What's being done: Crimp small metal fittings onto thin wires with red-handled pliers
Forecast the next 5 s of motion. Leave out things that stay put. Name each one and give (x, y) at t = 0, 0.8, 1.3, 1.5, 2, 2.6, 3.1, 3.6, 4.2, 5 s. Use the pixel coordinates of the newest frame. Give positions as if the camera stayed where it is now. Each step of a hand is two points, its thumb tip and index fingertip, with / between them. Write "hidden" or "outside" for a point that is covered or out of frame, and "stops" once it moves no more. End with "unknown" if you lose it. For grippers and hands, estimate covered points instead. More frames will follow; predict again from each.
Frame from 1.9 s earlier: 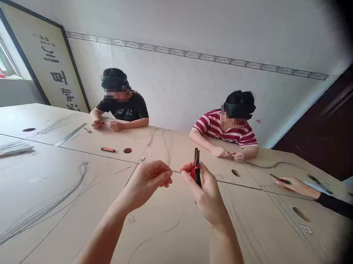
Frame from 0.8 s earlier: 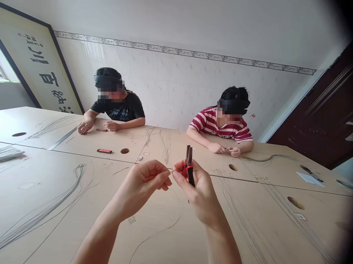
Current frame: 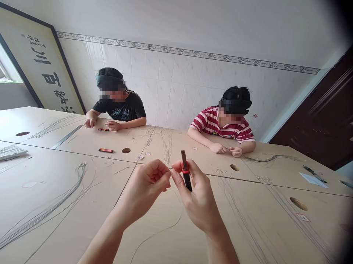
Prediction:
red-handled pliers: (186, 171) (192, 170) (188, 169) (191, 170) (190, 169) (190, 168) (196, 169) stops
left hand: (169, 173)/(167, 182) (169, 171)/(167, 180) (167, 171)/(167, 179) (167, 170)/(166, 178) (169, 170)/(168, 180) (170, 168)/(170, 177) (172, 170)/(171, 179) (172, 168)/(176, 173) (171, 170)/(170, 178) (172, 177)/(172, 185)
right hand: (173, 171)/(173, 172) (175, 170)/(178, 167) (173, 170)/(175, 169) (174, 170)/(177, 167) (174, 170)/(176, 167) (174, 168)/(175, 166) (179, 169)/(180, 167) stops

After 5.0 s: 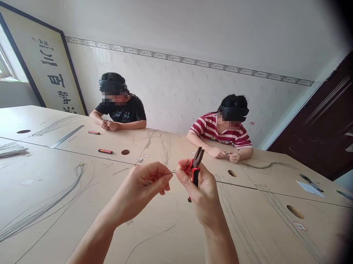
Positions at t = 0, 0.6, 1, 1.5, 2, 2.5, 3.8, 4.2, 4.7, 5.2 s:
red-handled pliers: (195, 168) (191, 170) (188, 171) (186, 174) stops
left hand: (170, 176)/(169, 185) (167, 172)/(167, 180) (163, 172)/(163, 181) (167, 169)/(166, 182) (166, 170)/(165, 181) (168, 169)/(166, 180) (166, 169)/(169, 176) (167, 172)/(169, 178) (165, 172)/(166, 177) (165, 172)/(166, 180)
right hand: (179, 170)/(179, 166) (174, 171)/(175, 168) (175, 170)/(174, 176) (173, 172)/(175, 182) (172, 171)/(175, 181) (171, 171)/(175, 183) (172, 170)/(174, 180) (173, 169)/(175, 181) (171, 170)/(174, 181) (171, 170)/(175, 182)

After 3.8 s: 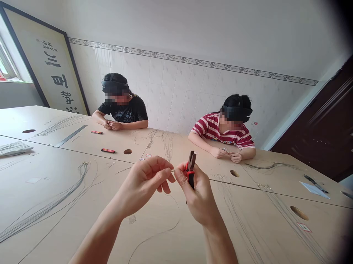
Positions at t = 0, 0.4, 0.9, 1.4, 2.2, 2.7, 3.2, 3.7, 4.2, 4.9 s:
left hand: (171, 168)/(174, 175) (172, 171)/(174, 176) (170, 171)/(171, 176) (169, 171)/(170, 178) (168, 170)/(168, 178) (170, 170)/(170, 178) (168, 171)/(167, 181) (173, 173)/(170, 177) (169, 171)/(168, 180) (172, 172)/(172, 180)

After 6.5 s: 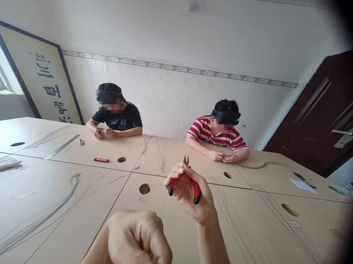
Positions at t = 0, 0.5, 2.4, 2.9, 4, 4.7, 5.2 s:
red-handled pliers: (185, 178) (173, 182) (166, 187) (166, 189) (187, 180) (179, 176) (181, 177)
thin wire with metal fitting: (168, 198) (123, 172) (131, 172) (147, 181) (169, 181) (172, 200) (166, 216)
right hand: (182, 167)/(185, 170) (170, 169)/(172, 177) (162, 174)/(164, 181) (157, 183)/(157, 194) (182, 169)/(183, 177) (175, 168)/(172, 175) (174, 169)/(174, 176)

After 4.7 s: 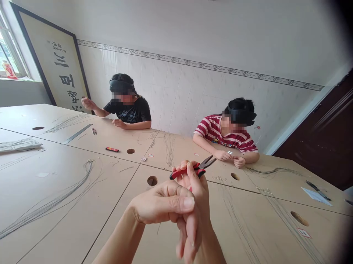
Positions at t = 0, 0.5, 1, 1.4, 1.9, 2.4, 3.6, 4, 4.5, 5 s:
red-handled pliers: (195, 171) (196, 172) (193, 174) (190, 177) (194, 176) (193, 175) (187, 174) (187, 174) (184, 173) (182, 173)
thin wire with metal fitting: (190, 192) (184, 207) (154, 207) (168, 172) (179, 166) (179, 166) (173, 166) (171, 167) (169, 166) (166, 166)
left hand: (194, 199)/(181, 234) (190, 240)/(185, 258) (148, 160)/(177, 178) (138, 145)/(154, 136) (178, 164)/(184, 170) (177, 166)/(181, 172) (172, 160)/(176, 164) (171, 162)/(172, 170) (169, 161)/(169, 170) (165, 160)/(168, 163)

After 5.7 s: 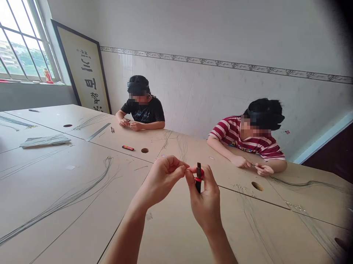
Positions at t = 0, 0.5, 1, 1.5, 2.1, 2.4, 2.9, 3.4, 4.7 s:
left hand: (187, 166)/(187, 174) (184, 168)/(186, 174) (185, 163)/(188, 174) (187, 167)/(189, 177) (183, 167)/(184, 175) (184, 168)/(185, 176) (183, 168)/(185, 176) (184, 159)/(190, 167) (186, 166)/(188, 174)

